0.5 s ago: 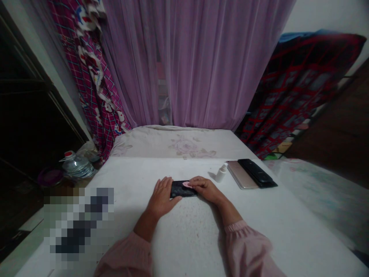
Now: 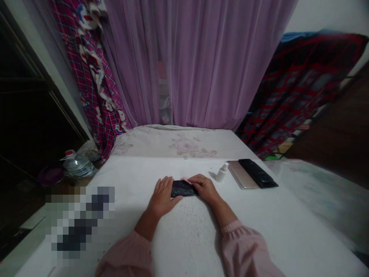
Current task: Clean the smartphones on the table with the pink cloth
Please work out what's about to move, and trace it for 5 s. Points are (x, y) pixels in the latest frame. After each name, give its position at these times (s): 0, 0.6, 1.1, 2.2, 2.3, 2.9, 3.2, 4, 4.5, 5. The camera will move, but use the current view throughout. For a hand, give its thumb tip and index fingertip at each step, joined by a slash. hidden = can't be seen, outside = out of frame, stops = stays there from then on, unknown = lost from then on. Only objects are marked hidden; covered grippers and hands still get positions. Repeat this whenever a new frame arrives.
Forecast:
pink cloth: (187, 181) (187, 179) (190, 187) (187, 185) (184, 190) (182, 192) (179, 182) (181, 184) (184, 188) (180, 189)
left hand: (180, 196)/(175, 179) (180, 196)/(175, 179) (180, 196)/(175, 180) (174, 198)/(170, 181) (174, 199)/(171, 181) (175, 200)/(171, 182) (175, 200)/(171, 182) (175, 197)/(173, 178) (175, 191)/(177, 184) (174, 189)/(175, 190)
right hand: (192, 182)/(187, 181) (191, 180)/(186, 179) (193, 187)/(190, 188) (191, 186)/(186, 186) (189, 190)/(185, 192) (186, 191)/(183, 193) (186, 184)/(180, 183) (186, 186)/(180, 184) (187, 185)/(184, 182) (186, 186)/(181, 186)

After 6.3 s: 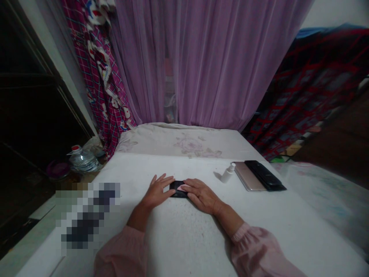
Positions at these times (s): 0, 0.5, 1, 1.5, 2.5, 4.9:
pink cloth: (182, 188) (183, 184) (184, 183) (186, 185) (191, 190) (192, 191)
left hand: (173, 189)/(176, 181) (176, 197)/(176, 180) (176, 196)/(177, 180) unknown
right hand: (189, 194)/(180, 187) (189, 193)/(181, 185) (189, 192)/(181, 182) (193, 185)/(191, 181) (199, 184)/(198, 179) unknown

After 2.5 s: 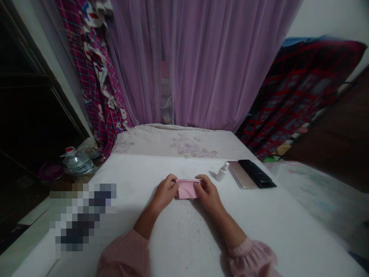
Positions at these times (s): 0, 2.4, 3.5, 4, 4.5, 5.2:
pink cloth: (187, 189) (188, 190) (187, 192) (188, 194) (187, 193) (195, 193)
left hand: (180, 183)/(178, 183) (182, 186)/(180, 185) (189, 188)/(187, 186) (186, 181)/(185, 185) (185, 183)/(183, 182) (180, 183)/(181, 183)

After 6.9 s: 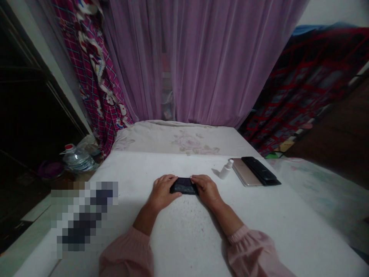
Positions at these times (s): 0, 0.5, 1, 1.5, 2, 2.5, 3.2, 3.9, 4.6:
pink cloth: (192, 179) (194, 185) (192, 183) (193, 185) (191, 182) (188, 182) (180, 187) (173, 183) (182, 192)
left hand: (179, 194)/(179, 179) (179, 195)/(180, 179) (179, 195)/(180, 179) (179, 196)/(180, 179) (179, 195)/(180, 178) (178, 194)/(177, 172) (175, 194)/(174, 170) stops
right hand: (197, 182)/(189, 180) (199, 187)/(190, 185) (197, 186)/(189, 183) (197, 187)/(189, 185) (195, 184)/(188, 182) (192, 183)/(185, 181) (183, 186)/(176, 186) (175, 183)/(170, 184) (185, 192)/(180, 194)

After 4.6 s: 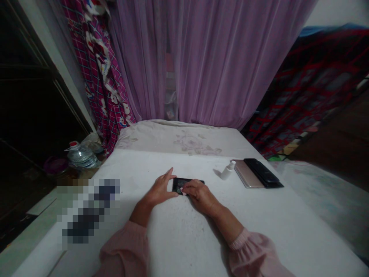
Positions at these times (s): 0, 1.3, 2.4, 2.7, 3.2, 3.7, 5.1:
pink cloth: (183, 191) (202, 183) (206, 178) (200, 175) (197, 186) (197, 182) (192, 185)
left hand: (175, 195)/(173, 167) (175, 194)/(175, 168) (187, 203)/(180, 182) (189, 202)/(193, 194) stops
right hand: (186, 191)/(180, 193) (206, 183)/(199, 182) (210, 179)/(205, 175) (204, 176)/(198, 172) (201, 189)/(194, 186) (202, 185)/(194, 181) (196, 185)/(190, 184)

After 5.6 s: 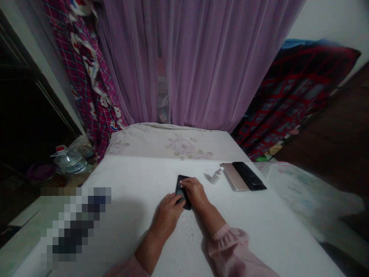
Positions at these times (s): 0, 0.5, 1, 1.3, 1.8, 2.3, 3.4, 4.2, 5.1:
pink cloth: (182, 184) (178, 178) (179, 175) (179, 176) (180, 176) (189, 179) (190, 187) (190, 188) (179, 188)
left hand: (182, 206)/(186, 202) (182, 207)/(186, 202) (184, 209)/(187, 202) (187, 209)/(189, 198) (187, 210)/(189, 199) (186, 209)/(188, 198) (175, 201)/(169, 185) (170, 200)/(170, 183) (171, 202)/(171, 183)
right hand: (184, 185)/(179, 184) (181, 179)/(176, 180) (182, 175)/(178, 176) (183, 176)/(178, 177) (183, 176)/(178, 176) (191, 180)/(186, 178) (192, 191)/(186, 187) (192, 191)/(186, 187) (182, 190)/(177, 188)

